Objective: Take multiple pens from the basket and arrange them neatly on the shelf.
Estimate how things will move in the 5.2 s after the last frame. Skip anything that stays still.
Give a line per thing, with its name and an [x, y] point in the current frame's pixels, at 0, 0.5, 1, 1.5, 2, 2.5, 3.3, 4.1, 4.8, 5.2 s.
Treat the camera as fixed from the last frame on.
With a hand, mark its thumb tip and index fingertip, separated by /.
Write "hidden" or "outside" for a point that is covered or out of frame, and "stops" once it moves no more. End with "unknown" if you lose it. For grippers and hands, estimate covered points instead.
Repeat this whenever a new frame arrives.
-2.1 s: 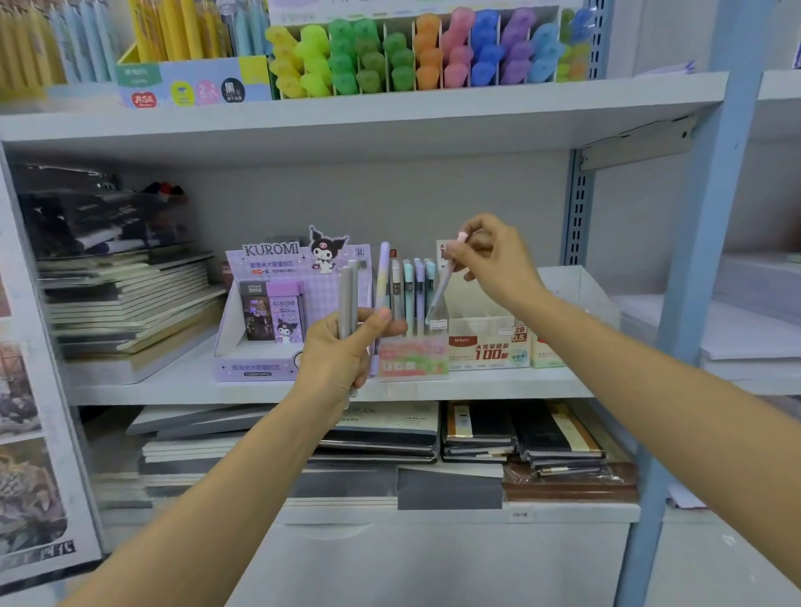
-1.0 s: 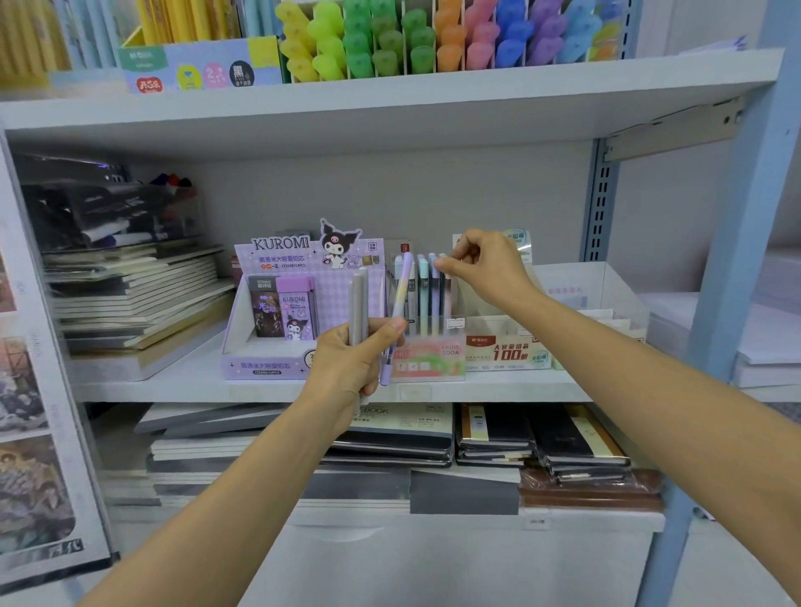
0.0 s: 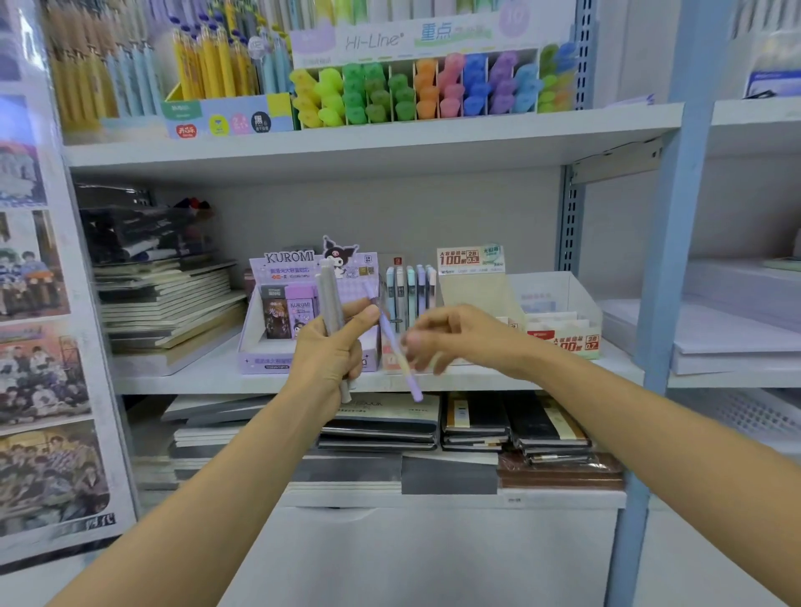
lilac and yellow pen: [393, 344] [413, 282] [404, 297] [390, 305] [390, 294] [390, 294] [390, 294] [390, 294] hidden hidden
grey pen: [332, 310] [347, 312] [349, 329] [355, 330] [389, 328] [388, 318] [419, 271] [406, 301] hidden hidden
grey pen: [328, 313] [343, 314] [340, 329] [341, 330] [357, 336] [325, 333] [348, 320] [359, 328] [402, 305] [387, 321]
grey pen: hidden hidden [332, 344] [333, 347] [345, 356] [326, 349] [342, 339] [349, 348] [357, 353] [330, 324]
left hand: [375, 311]/[372, 308] [358, 317]/[369, 329] [357, 324]/[357, 336] [361, 330]/[366, 336] [386, 347]/[389, 341] [378, 326]/[370, 322] [353, 306]/[369, 317] [360, 326]/[380, 323] [382, 334]/[396, 337] [370, 309]/[373, 306]
right hand: [406, 340]/[399, 346] [441, 227]/[433, 231] [406, 265]/[402, 267] [386, 282]/[391, 278] [425, 299]/[420, 293] [444, 319]/[439, 314] [446, 231]/[443, 231] [406, 276]/[406, 265] [440, 265]/[434, 262] [437, 348]/[434, 341]

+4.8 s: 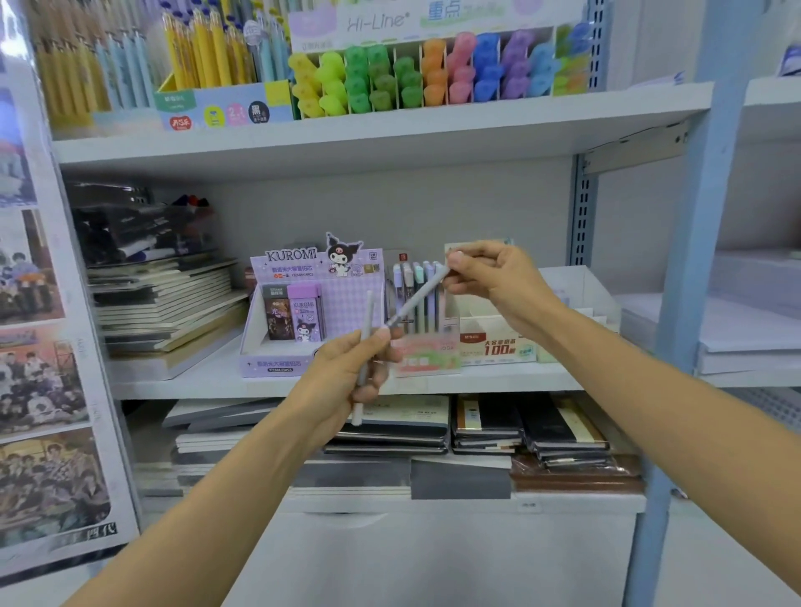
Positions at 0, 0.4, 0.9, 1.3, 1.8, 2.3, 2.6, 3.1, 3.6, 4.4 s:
grey pen: [411, 304] [396, 322] [428, 369] [447, 257] [427, 302] hidden hidden hidden hidden hidden
grey pen: [364, 357] [335, 326] [388, 330] [364, 322] [373, 322] [388, 329] [401, 320] [412, 333] [431, 297] [435, 303]
left hand: [390, 336]/[405, 338] [377, 310]/[380, 307] [428, 338]/[431, 336] [369, 315]/[393, 313] [374, 332]/[393, 331] [386, 339]/[393, 347] [397, 340]/[396, 324] [405, 317]/[398, 314] [420, 317]/[413, 309] [411, 374]/[408, 313]
right hand: [450, 262]/[444, 259] [449, 351]/[446, 343] [417, 306]/[410, 308] [476, 210]/[475, 215] [432, 268]/[429, 267] [414, 271]/[404, 255] [441, 295]/[438, 294] [434, 341]/[428, 354] [448, 253]/[434, 251] [438, 272]/[433, 264]

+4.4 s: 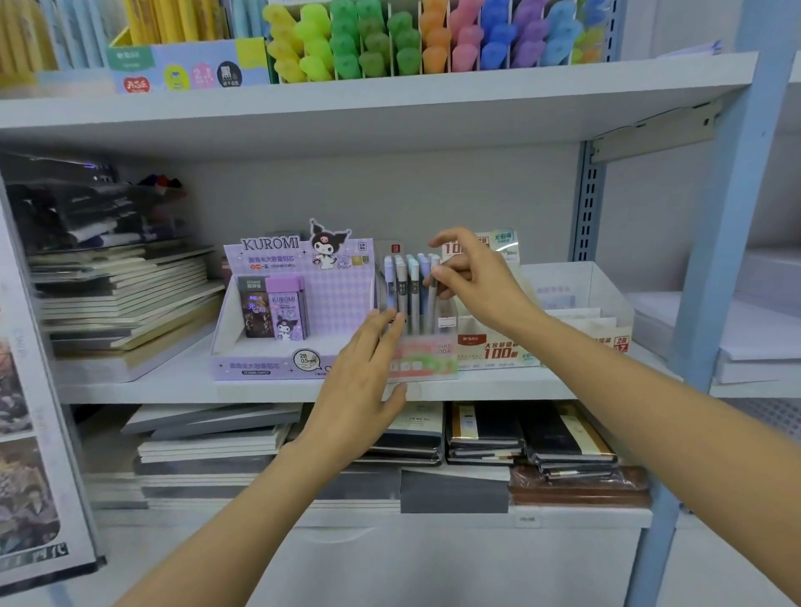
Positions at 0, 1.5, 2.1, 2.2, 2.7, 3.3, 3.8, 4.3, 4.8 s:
purple pen: hidden outside outside outside outside outside outside [356, 583] [375, 580]
mint green pen: hidden hidden outside outside outside outside outside [351, 522] [355, 462]
pale pink pen: hidden hidden outside outside outside outside outside [434, 512] [432, 505]
left hand: [403, 380]/[401, 311] outside outside outside outside outside outside [362, 524]/[351, 563] [415, 476]/[415, 488]
right hand: [435, 266]/[430, 256] outside outside outside outside outside [453, 575]/[455, 582] [473, 516]/[464, 528] [456, 491]/[430, 494]

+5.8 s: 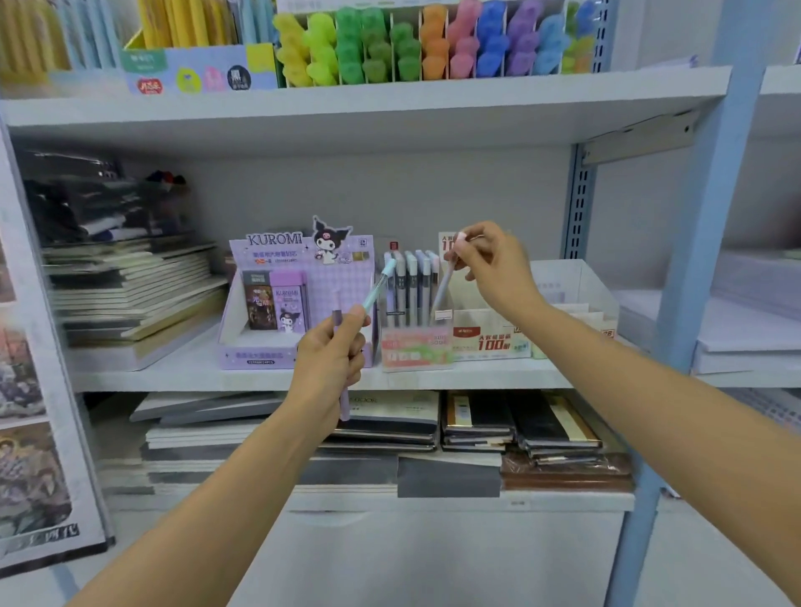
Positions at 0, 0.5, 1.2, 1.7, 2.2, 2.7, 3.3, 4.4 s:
purple pen: [340, 360] [339, 365] [358, 397] [328, 360] [345, 365] [344, 363] [368, 355] [431, 276]
mint green pen: [372, 297] [376, 304] [396, 321] [408, 272] [405, 286] [390, 292] hidden [390, 282]
left hand: [359, 308]/[368, 325] [359, 315]/[370, 331] [373, 326]/[395, 347] [334, 341]/[355, 334] [355, 356]/[357, 352] [353, 360]/[352, 351] [377, 353]/[377, 341] [399, 370]/[390, 306]
right hand: [461, 239]/[459, 242] [438, 259]/[441, 254] [417, 280]/[409, 273] [423, 233]/[423, 231] [409, 259]/[408, 257] [383, 279]/[386, 266] [378, 284]/[370, 269] [450, 235]/[450, 240]

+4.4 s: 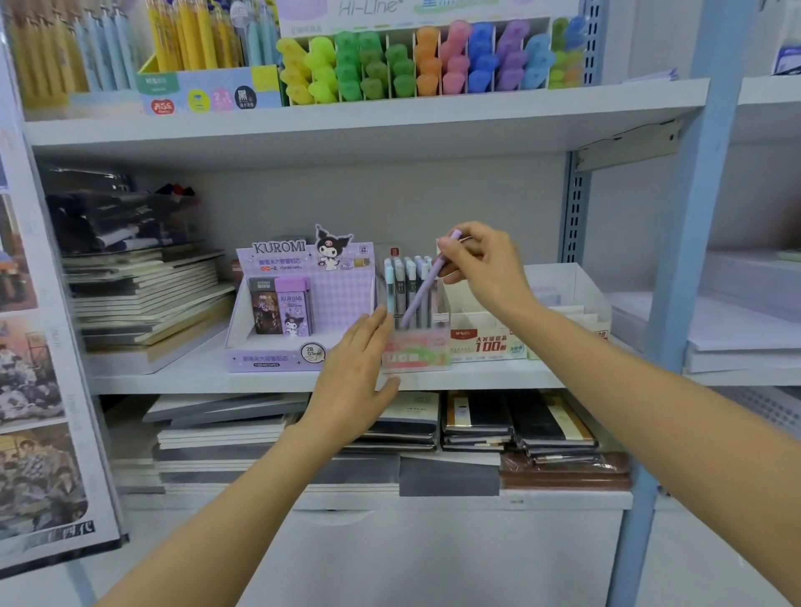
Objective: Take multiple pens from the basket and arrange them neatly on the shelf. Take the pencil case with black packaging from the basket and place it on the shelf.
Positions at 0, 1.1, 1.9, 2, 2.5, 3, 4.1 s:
purple pen: [428, 280] [401, 295] hidden hidden hidden hidden hidden
left hand: [398, 371]/[389, 309] [389, 376]/[391, 313] outside outside outside outside outside
right hand: [446, 241]/[446, 246] [398, 269]/[397, 263] outside outside outside outside outside

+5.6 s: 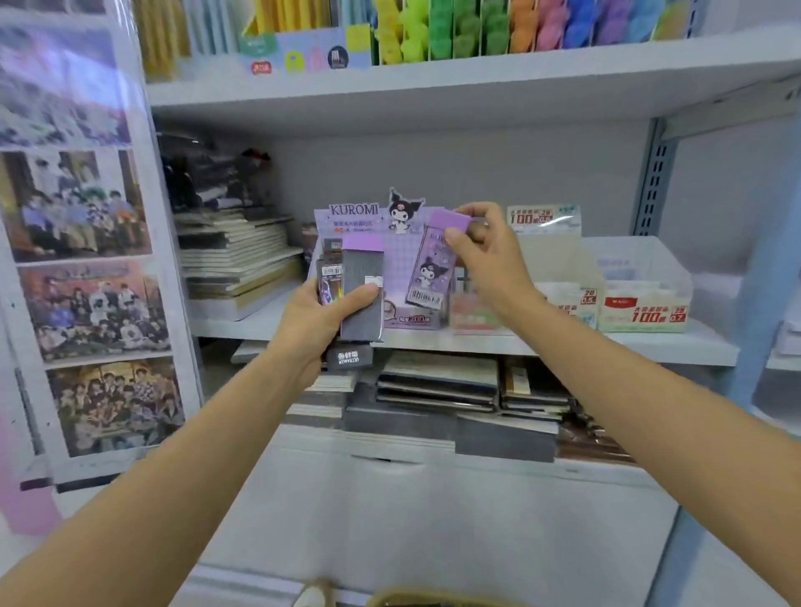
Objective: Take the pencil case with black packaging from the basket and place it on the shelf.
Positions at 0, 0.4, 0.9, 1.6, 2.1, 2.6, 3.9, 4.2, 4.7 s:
purple Kuromi lead case: [437, 259] [378, 250] [359, 258] [357, 272] [355, 268] [353, 262] hidden hidden hidden
purple Kuromi lead case: [362, 287] [326, 290] [321, 297] [317, 295] [350, 286] [379, 273] [356, 270] [354, 273] [356, 252]
black-packaged lead cases: [340, 313] [306, 304] [299, 312] [298, 312] [323, 321] [332, 331] [313, 319] [313, 320] [336, 320]
left hand: [376, 287]/[365, 278] [338, 290]/[325, 282] [330, 296]/[324, 286] [328, 293]/[325, 285] [336, 270]/[354, 289] [369, 307]/[366, 314] [319, 307]/[324, 298] [322, 309]/[323, 297] [352, 309]/[353, 297]
right hand: [448, 232]/[455, 219] [392, 236]/[398, 224] [369, 240]/[372, 231] [359, 258]/[358, 245] [369, 259]/[364, 250] [388, 223]/[373, 237] [357, 250]/[352, 234] [357, 260]/[359, 245] [350, 279]/[347, 267]

